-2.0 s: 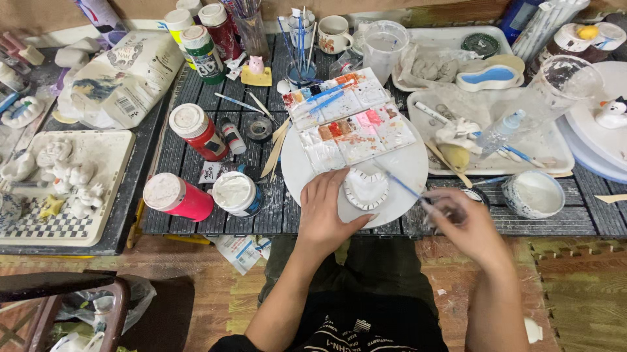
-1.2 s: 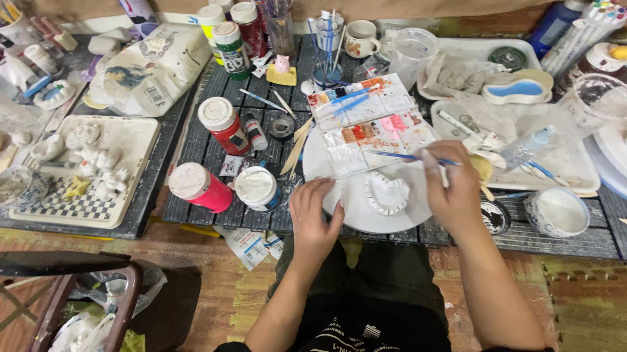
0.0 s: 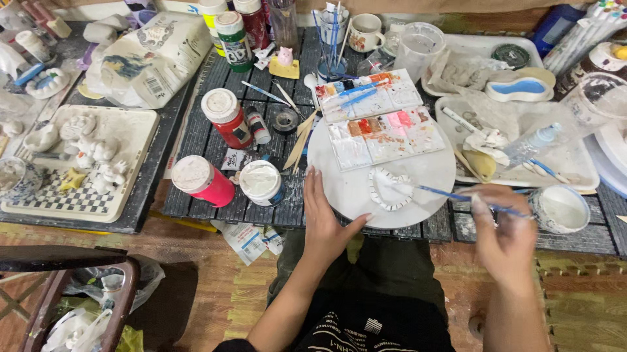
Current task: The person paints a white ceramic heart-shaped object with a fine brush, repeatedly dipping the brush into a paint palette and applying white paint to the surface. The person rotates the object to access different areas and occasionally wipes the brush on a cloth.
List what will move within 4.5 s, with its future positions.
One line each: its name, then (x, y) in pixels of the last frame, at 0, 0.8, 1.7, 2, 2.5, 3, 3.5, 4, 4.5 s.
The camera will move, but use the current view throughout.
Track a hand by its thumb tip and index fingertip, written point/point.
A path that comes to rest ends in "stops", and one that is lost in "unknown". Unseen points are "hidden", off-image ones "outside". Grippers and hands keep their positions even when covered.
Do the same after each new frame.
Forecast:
fine blue paintbrush: (468, 199) (426, 197) (434, 199) (455, 203) (453, 212) (430, 219) (457, 215) (441, 221) (436, 202)
white folding paint palette: (377, 118) (377, 118) (377, 118) (376, 121) (370, 121) (365, 123) (366, 123) (366, 125) (361, 120)
left hand: (368, 216)/(317, 172) (375, 223)/(317, 172) (377, 224)/(319, 174) (381, 224)/(327, 175) (396, 226)/(356, 179) (405, 226)/(368, 186) stops
right hand: (473, 201)/(477, 197) (431, 202)/(433, 202) (437, 204)/(436, 199) (454, 206)/(453, 207) (456, 220)/(462, 218) (432, 223)/(437, 215) (455, 220)/(461, 215) (442, 226)/(446, 217) (442, 206)/(447, 201)

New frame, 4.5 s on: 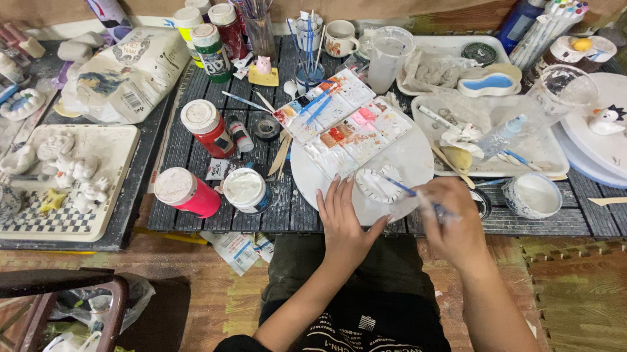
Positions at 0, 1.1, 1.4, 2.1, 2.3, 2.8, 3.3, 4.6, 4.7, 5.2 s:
fine blue paintbrush: (413, 194) (364, 152) (375, 153) (409, 160) (409, 161) (420, 158) (408, 169) (423, 122) (418, 126) (415, 128)
left hand: (386, 218)/(350, 181) (380, 221)/(366, 198) (380, 221)/(368, 198) (378, 220)/(366, 198) (378, 220)/(366, 198) (377, 220)/(365, 197) (377, 220)/(365, 199) (378, 221)/(365, 200) (377, 221)/(365, 200) (365, 220)/(353, 194)
right hand: (420, 198)/(424, 192) (365, 160)/(366, 153) (382, 156)/(380, 148) (410, 157)/(413, 158) (407, 159)/(410, 161) (418, 155)/(420, 158) (407, 166)/(413, 169) (430, 108)/(434, 113) (425, 111)/(430, 116) (419, 119)/(420, 121)

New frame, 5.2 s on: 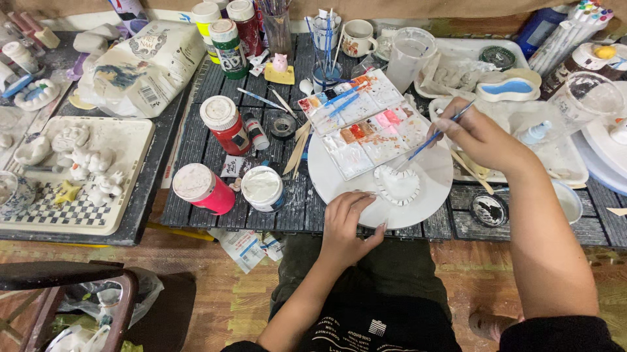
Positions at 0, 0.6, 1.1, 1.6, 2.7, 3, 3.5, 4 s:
fine blue paintbrush: (437, 134) (434, 132) (424, 178) (423, 193) (451, 191) (444, 182) (436, 196) (448, 187)
white ceramic heart dish: (397, 184) (394, 183) (394, 183) (394, 183) (405, 180) (411, 174) stops
white folding paint palette: (364, 122) (369, 121) (367, 121) (367, 121) (355, 126) (346, 131) stops
left hand: (382, 224)/(372, 198) (375, 222)/(366, 194) (374, 221)/(366, 193) (379, 222)/(369, 195) (389, 225)/(388, 206) (408, 238)/(410, 216) stops
right hand: (442, 125)/(442, 127) (441, 122)/(446, 125) (430, 179)/(432, 175) (422, 198)/(429, 196) (452, 186)/(456, 189) (444, 179)/(450, 181) (435, 194)/(445, 196) (446, 187)/(451, 188)

